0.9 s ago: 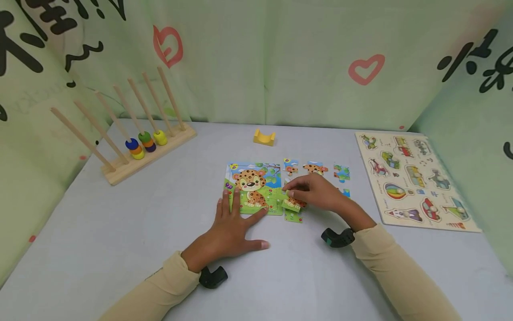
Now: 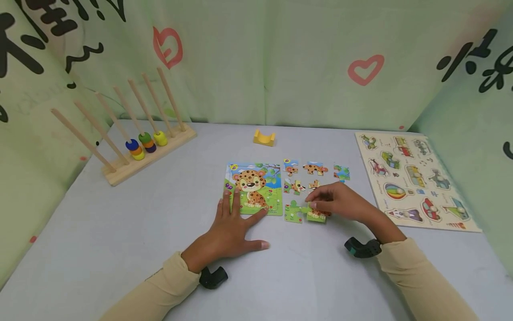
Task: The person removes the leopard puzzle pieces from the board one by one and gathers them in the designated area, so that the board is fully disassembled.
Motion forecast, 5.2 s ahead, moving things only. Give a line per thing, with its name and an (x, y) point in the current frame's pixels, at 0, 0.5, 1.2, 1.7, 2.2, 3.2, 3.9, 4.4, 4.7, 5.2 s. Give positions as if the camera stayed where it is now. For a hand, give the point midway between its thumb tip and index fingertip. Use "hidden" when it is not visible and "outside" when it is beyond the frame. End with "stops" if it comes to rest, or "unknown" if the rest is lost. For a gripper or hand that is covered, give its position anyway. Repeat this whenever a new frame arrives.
green corner jigsaw piece: (273, 205) (273, 205) (273, 205) (273, 205) (273, 205) (271, 203) (271, 202) (278, 198) (288, 195) (310, 195)
right hand: (314, 203) (318, 210) (318, 203) (296, 192) (278, 188) (271, 188) (275, 191) (284, 189) (293, 187) (314, 187)

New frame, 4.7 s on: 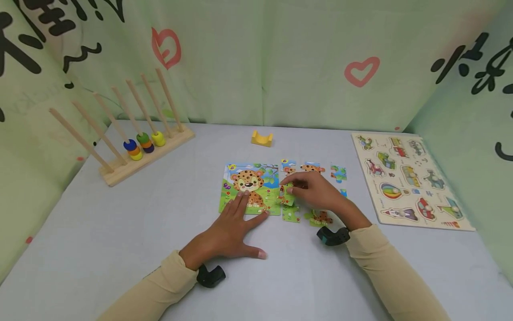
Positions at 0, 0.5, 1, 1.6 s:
green corner jigsaw piece: (286, 194) (307, 195) (324, 203) (343, 215)
right hand: (291, 187) (312, 187) (328, 194) (343, 205)

